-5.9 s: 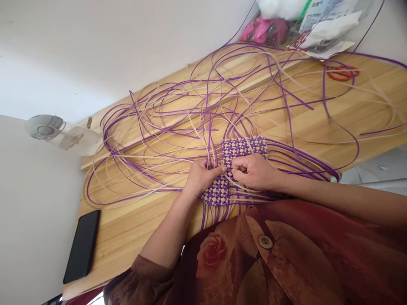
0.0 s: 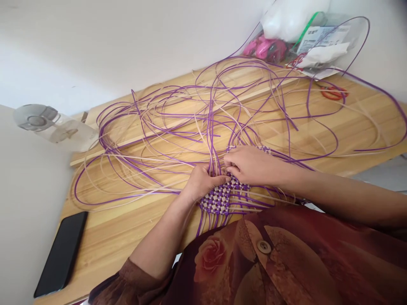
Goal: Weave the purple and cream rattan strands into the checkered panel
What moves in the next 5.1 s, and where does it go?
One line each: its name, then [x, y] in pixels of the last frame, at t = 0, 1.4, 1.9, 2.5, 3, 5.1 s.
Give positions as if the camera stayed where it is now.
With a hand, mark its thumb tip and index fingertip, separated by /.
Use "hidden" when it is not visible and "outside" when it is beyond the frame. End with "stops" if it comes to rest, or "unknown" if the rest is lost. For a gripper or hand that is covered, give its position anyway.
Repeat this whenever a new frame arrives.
cream rattan strand: hidden [235, 138] [230, 139] [232, 139] [232, 140] [220, 126]
right hand: [229, 167]/[232, 170] [229, 168]/[231, 168] [237, 182]/[237, 185] [230, 168]/[225, 170] [232, 171]/[226, 175] [219, 164]/[221, 168]

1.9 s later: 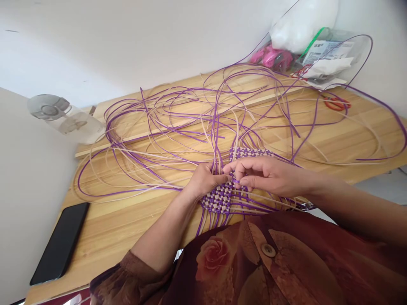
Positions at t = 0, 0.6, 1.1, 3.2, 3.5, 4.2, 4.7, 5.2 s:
cream rattan strand: [237, 140] [238, 141] [238, 141] [227, 127] [227, 129] [230, 164] [231, 168] [232, 172]
purple rattan strand: hidden hidden hidden [176, 163] [95, 243] [184, 61] [308, 150] [301, 146]
right hand: [241, 181]/[241, 184] [234, 168]/[229, 170] [236, 171]/[230, 175] [223, 163]/[225, 168] [226, 172]/[222, 177] [220, 160]/[223, 160] [221, 171]/[221, 175] [215, 168]/[217, 171]

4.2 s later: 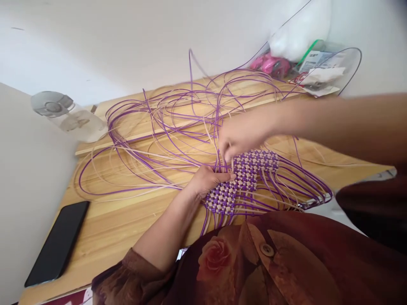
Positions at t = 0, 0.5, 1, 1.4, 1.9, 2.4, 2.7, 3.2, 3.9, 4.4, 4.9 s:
purple and cream checkered woven panel: [238, 178] [236, 185] [237, 185] [238, 185] [241, 183] [240, 183] [241, 182] [237, 187] [237, 187] [238, 189] [239, 191]
cream rattan strand: [232, 164] [233, 167] [234, 171] [234, 174] [236, 176] [237, 176] [238, 176] [237, 177] [235, 175] [234, 177] [237, 180]
purple rattan strand: [192, 64] [306, 150] [300, 146] [203, 128] [227, 133] [232, 139] [230, 134] [227, 115] [224, 106] [248, 137] hidden
left hand: [238, 177]/[234, 173] [238, 179]/[233, 173] [235, 170]/[233, 171] [237, 170]/[235, 168] [237, 170]/[236, 173] [237, 172]/[237, 173] [240, 173]/[240, 173] [236, 177]/[236, 175] [234, 180]/[235, 176] [235, 182]/[237, 181] unknown
right hand: [223, 159]/[226, 158] [223, 170]/[224, 174] [218, 167]/[219, 170] [235, 167]/[234, 172] [237, 172]/[245, 169] [239, 170]/[248, 170] [228, 164]/[246, 167] [240, 170]/[237, 175] [239, 173]/[234, 177] [242, 176]/[238, 178] [243, 176]/[240, 177]

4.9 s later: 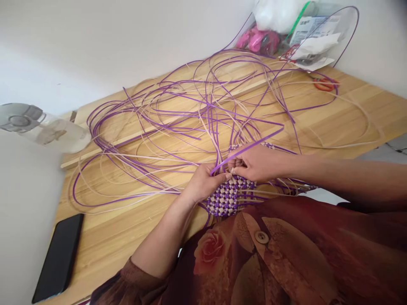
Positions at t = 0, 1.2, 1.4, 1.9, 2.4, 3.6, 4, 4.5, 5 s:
purple and cream checkered woven panel: [233, 185] [233, 170] [234, 170] [234, 170] [235, 170] [234, 174] [229, 169] [225, 181] [228, 176]
cream rattan strand: [230, 174] [230, 182] [230, 181] [230, 179] [231, 182] hidden hidden hidden hidden
purple rattan strand: hidden [256, 137] [259, 132] [259, 130] [269, 145] hidden hidden hidden hidden
right hand: [235, 170]/[233, 171] [238, 192]/[238, 193] [236, 189]/[235, 190] [236, 188]/[236, 190] [235, 192]/[241, 194] [245, 122]/[255, 133] [234, 165]/[240, 168] [219, 165]/[205, 163] [221, 149]/[211, 143]

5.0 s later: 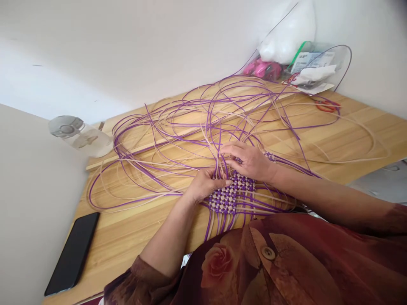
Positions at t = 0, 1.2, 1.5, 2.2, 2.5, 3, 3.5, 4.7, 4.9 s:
purple and cream checkered woven panel: [234, 186] [237, 173] [234, 186] [234, 187] [234, 185] stops
right hand: [228, 160]/[219, 154] [231, 188]/[222, 185] [232, 165]/[221, 171] [226, 165]/[225, 167] [237, 165]/[240, 167] [241, 175]/[245, 178] [234, 179]/[236, 184] [256, 184]/[245, 186] [247, 203]/[246, 208]

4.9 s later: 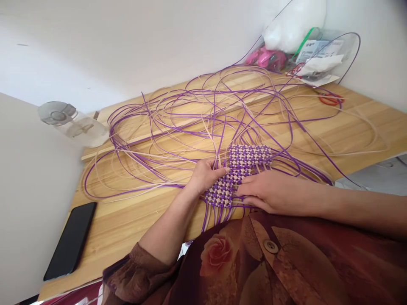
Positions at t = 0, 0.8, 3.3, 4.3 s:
left hand: [231, 169]/[222, 174] [235, 173]/[228, 173] stops
right hand: [246, 194]/[245, 199] [241, 164]/[242, 164] [216, 151]/[226, 145] [225, 162]/[227, 166]

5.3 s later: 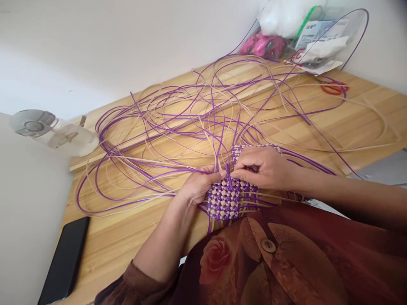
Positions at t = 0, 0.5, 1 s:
purple and cream checkered woven panel: [235, 186] [235, 194] [235, 201]
right hand: [235, 173]/[238, 176] [187, 181]/[195, 181] [201, 176]/[197, 174]

